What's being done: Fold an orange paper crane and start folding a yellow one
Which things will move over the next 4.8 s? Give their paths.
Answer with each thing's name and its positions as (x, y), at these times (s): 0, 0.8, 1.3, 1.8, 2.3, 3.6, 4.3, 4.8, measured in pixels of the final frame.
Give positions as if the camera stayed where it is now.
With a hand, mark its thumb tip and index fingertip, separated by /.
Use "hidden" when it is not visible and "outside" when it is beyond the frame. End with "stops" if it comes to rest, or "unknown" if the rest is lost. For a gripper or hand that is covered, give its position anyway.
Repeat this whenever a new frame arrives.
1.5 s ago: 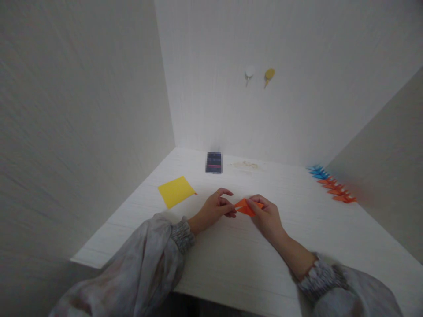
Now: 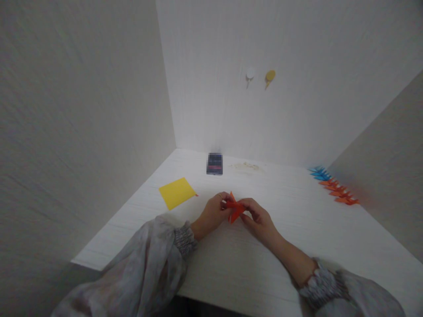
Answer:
orange folded paper: (235, 208) (231, 203) (231, 204) (232, 205) (232, 209) (235, 221) stops
left hand: (236, 209)/(234, 204) (234, 203)/(233, 200) (235, 199)/(235, 203) (234, 198)/(234, 203) (240, 208)/(236, 204) (242, 226)/(240, 215) (241, 229)/(242, 225) (242, 228)/(245, 225)
right hand: (241, 214)/(237, 206) (242, 214)/(233, 206) (240, 219)/(231, 203) (242, 218)/(231, 208) (244, 212)/(238, 210) (241, 213)/(238, 216) (242, 212)/(241, 217) (246, 210)/(243, 216)

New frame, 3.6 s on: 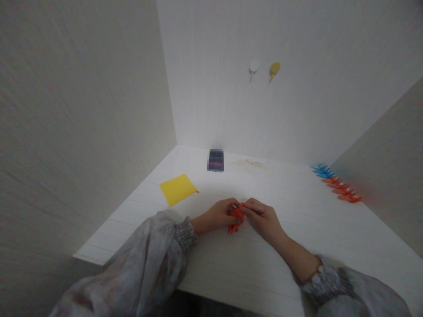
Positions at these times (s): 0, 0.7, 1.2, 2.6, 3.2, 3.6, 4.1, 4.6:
left hand: (244, 222)/(241, 211) (243, 226)/(243, 221) (244, 225)/(246, 221) (246, 232)/(248, 228) (242, 223)/(243, 223) (239, 220)/(240, 222) (243, 222)/(242, 221) (244, 218)/(243, 221)

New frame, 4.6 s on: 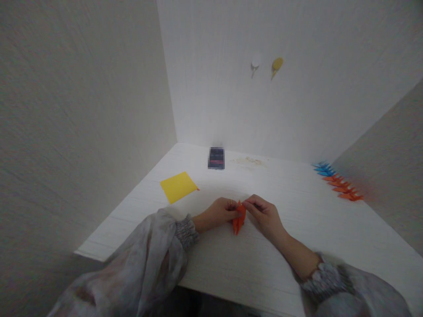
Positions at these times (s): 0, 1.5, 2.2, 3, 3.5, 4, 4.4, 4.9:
orange folded paper: (239, 217) (237, 199) (234, 197) (234, 196) (231, 192) (233, 195) stops
left hand: (245, 215)/(244, 218) (240, 199)/(235, 199) (236, 196)/(232, 195) (236, 196)/(231, 195) (232, 191)/(229, 190) (234, 195)/(231, 194) (238, 197)/(233, 197) (238, 194)/(233, 194)
right hand: (245, 203)/(243, 207) (238, 207)/(239, 215) (241, 207)/(237, 215) (240, 207)/(239, 216) (239, 212)/(238, 216) (240, 203)/(237, 213) (236, 208)/(238, 218) (237, 209)/(238, 217)

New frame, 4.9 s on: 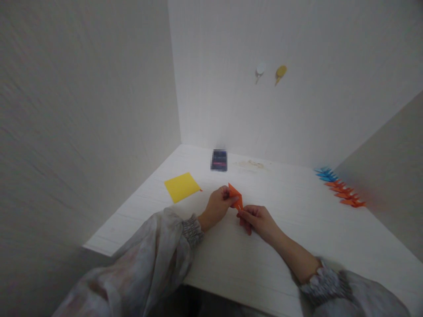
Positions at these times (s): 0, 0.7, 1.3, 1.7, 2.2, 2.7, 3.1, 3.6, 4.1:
orange folded paper: (236, 198) (242, 204) (241, 206) (241, 208) (240, 209) (240, 208) (246, 209) (242, 212) (239, 216)
left hand: (239, 197)/(235, 197) (240, 202)/(246, 203) (245, 211)/(243, 200) (244, 202)/(240, 197) (244, 205)/(239, 197) (240, 201)/(236, 197) (242, 201)/(241, 202) (247, 211)/(239, 199) (239, 217)/(239, 207)
right hand: (238, 211)/(239, 219) (247, 207)/(246, 205) (246, 207)/(249, 204) (246, 205)/(245, 207) (245, 205)/(244, 209) (245, 211)/(243, 202) (248, 203)/(246, 207) (246, 206)/(248, 202) (242, 211)/(241, 213)

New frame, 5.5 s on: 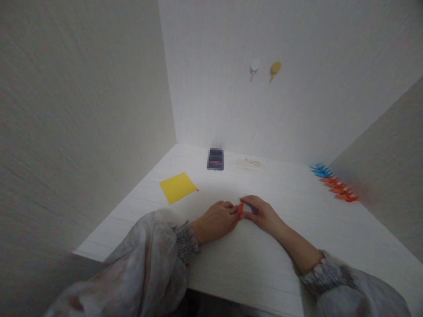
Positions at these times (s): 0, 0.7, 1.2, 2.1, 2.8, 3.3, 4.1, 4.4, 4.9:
left hand: (240, 220)/(243, 214) (240, 221)/(242, 214) (240, 221)/(242, 214) (240, 220)/(242, 214) (256, 239)/(249, 210) (256, 242)/(250, 211) unknown
right hand: (242, 214)/(239, 201) (247, 208)/(239, 206) (244, 205)/(239, 206) (245, 208)/(242, 210) (246, 206)/(245, 209) (247, 208)/(244, 207) (254, 220)/(242, 215) (250, 209)/(243, 204) (251, 206)/(245, 191)

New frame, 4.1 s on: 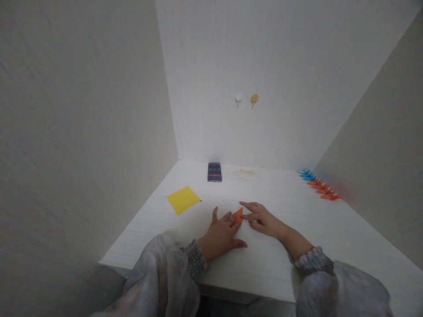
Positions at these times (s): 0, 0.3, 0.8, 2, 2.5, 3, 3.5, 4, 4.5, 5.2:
right hand: (250, 222)/(240, 219) (247, 214)/(240, 210) (247, 211)/(241, 198) (244, 217)/(238, 211) (244, 225)/(239, 220) (243, 226)/(239, 219) (241, 226)/(238, 221) (242, 225)/(237, 219) (240, 226)/(236, 228) (240, 222)/(239, 226)

